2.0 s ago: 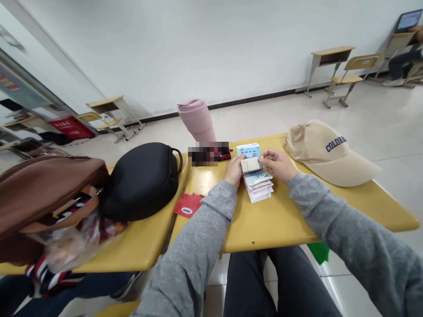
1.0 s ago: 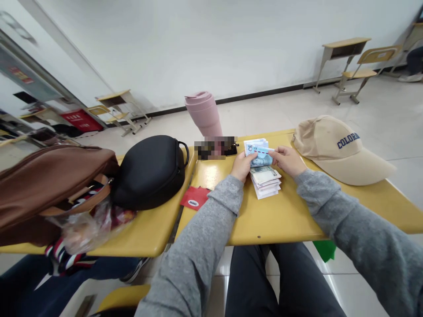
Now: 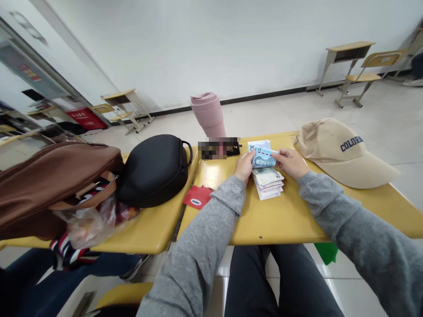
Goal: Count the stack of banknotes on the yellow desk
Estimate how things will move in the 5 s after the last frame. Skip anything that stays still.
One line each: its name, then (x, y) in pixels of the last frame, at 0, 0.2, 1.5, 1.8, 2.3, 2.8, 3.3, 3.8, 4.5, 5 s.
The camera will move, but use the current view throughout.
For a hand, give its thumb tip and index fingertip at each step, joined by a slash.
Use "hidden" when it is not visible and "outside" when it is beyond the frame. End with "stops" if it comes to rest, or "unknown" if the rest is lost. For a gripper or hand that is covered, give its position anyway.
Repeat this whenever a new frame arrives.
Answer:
left hand: (257, 149)/(258, 153) (257, 149)/(258, 152) (256, 149)/(258, 154) (257, 149)/(259, 153) (259, 150)/(260, 152) (264, 155)/(261, 154) (256, 148)/(258, 153) (255, 149)/(258, 152) (257, 150)/(259, 153) (262, 153)/(261, 152)

